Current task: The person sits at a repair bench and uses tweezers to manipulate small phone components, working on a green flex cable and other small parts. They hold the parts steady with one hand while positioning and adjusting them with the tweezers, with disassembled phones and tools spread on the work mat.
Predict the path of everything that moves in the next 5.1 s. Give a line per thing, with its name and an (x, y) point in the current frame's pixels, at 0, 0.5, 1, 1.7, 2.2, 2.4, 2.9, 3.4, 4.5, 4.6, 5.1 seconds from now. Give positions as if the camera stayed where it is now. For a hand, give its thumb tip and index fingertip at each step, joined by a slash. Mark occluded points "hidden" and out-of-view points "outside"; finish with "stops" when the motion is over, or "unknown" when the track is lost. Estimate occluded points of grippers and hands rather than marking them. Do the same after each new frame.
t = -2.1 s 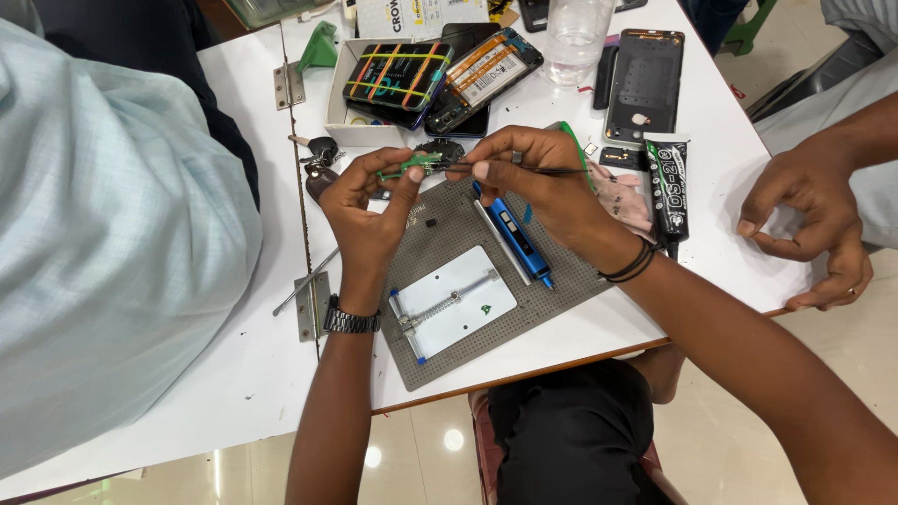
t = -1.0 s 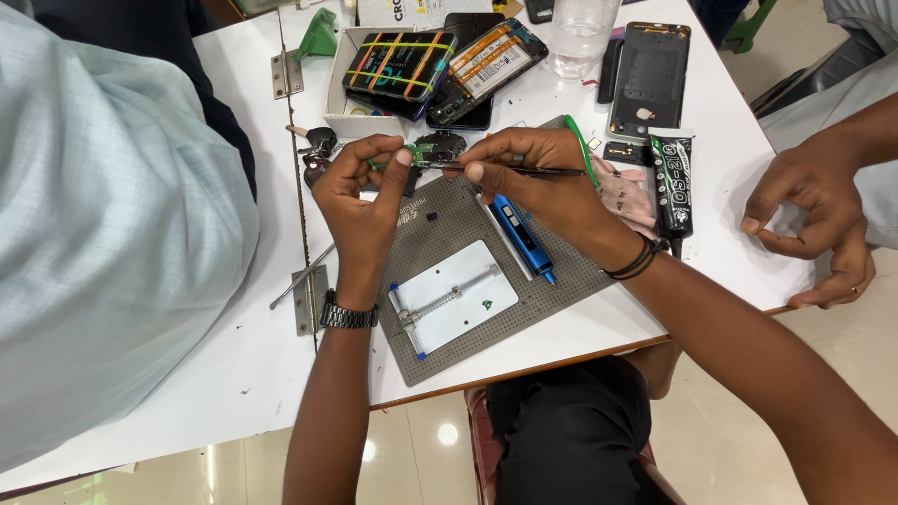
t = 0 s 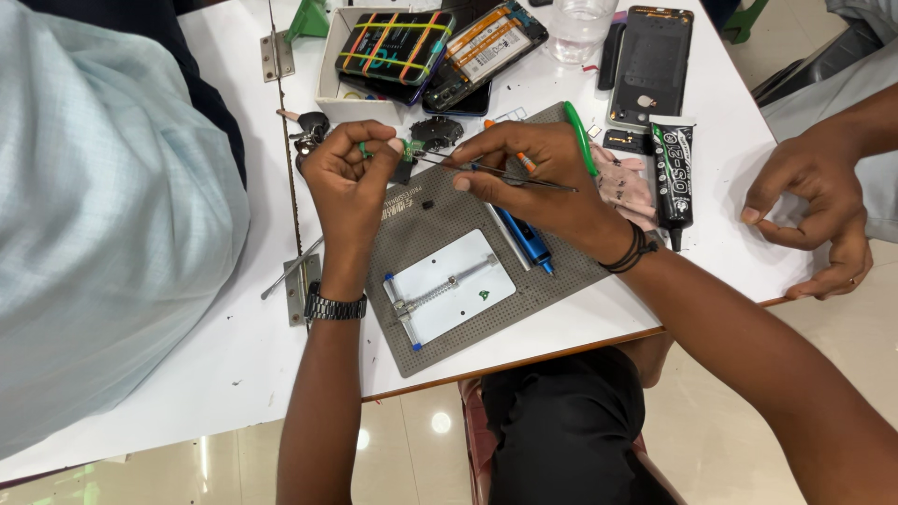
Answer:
small green circuit board: (393, 150) (400, 147) (411, 148) (411, 147) (412, 148) (414, 148) (412, 147) (403, 157) (401, 155) stops
black tweezers: (498, 174) (509, 182) (514, 187) (512, 187) (510, 189) (510, 189) (506, 190) (505, 211) (516, 169) stops
left hand: (397, 139)/(393, 132) (403, 139)/(397, 131) (412, 141)/(405, 138) (414, 141)/(406, 138) (413, 142)/(405, 138) (417, 140)/(407, 136) (414, 140)/(405, 137) (411, 148)/(403, 146) (410, 150)/(400, 146) (411, 150)/(402, 145) (405, 143)/(396, 135)
right hand: (460, 184)/(457, 161) (464, 186)/(472, 164) (465, 181)/(452, 152) (464, 183)/(452, 155) (467, 183)/(454, 155) (469, 182)/(455, 155) (465, 183)/(450, 155) (457, 198)/(446, 179) (469, 163)/(462, 156) (474, 150)/(463, 147) (468, 166)/(474, 153)

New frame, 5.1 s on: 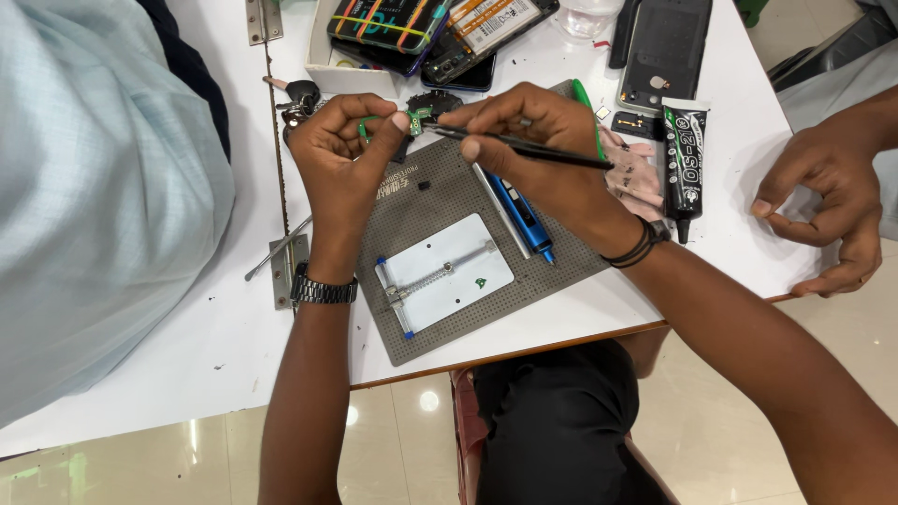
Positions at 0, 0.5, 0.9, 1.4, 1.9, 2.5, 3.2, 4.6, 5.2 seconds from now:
small green circuit board: (394, 125) (391, 123) (398, 128) (402, 132) (425, 131) (440, 132) hidden (408, 114) (431, 127)
black tweezers: (518, 146) (514, 158) (512, 169) (522, 146) (528, 118) (525, 119) (540, 118) (541, 128) (530, 135)
left hand: (401, 118)/(392, 109) (397, 115)/(389, 109) (406, 120)/(397, 114) (409, 125)/(398, 118) (423, 133)/(418, 132) (420, 140)/(424, 150) (460, 176)/(446, 191) (425, 125)/(410, 92) (444, 145)/(432, 103)
right hand: (469, 146)/(475, 132) (465, 167)/(475, 149) (458, 180)/(470, 160) (468, 147)/(487, 131) (489, 96)/(499, 97) (488, 95)/(493, 104) (499, 105)/(490, 110) (485, 116)/(501, 111) (476, 133)/(486, 122)

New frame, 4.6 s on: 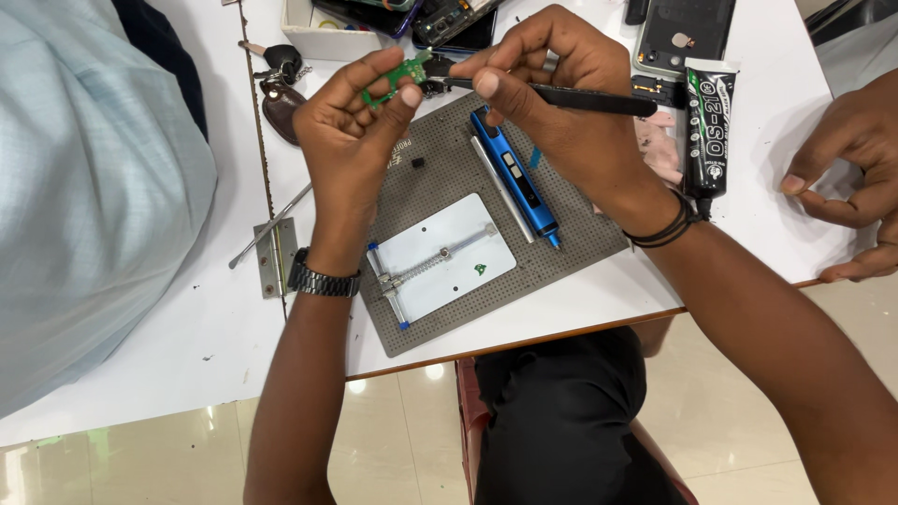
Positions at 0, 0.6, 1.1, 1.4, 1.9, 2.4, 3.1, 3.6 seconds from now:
small green circuit board: (397, 80) (424, 94) (420, 104) (421, 97) (422, 97) (424, 110) (433, 115) (423, 101)
left hand: (417, 93)/(399, 54) (439, 115)/(424, 67) (448, 118)/(431, 76) (444, 117)/(427, 74) (445, 119)/(427, 74) (445, 127)/(433, 87) (457, 139)/(435, 79) (446, 106)/(442, 63)
right hand: (483, 81)/(502, 75) (473, 102)/(485, 88) (486, 100)/(504, 88) (488, 105)/(509, 88) (486, 115)/(511, 91) (481, 133)/(506, 111) (499, 79)/(502, 72) (502, 67)/(513, 66)

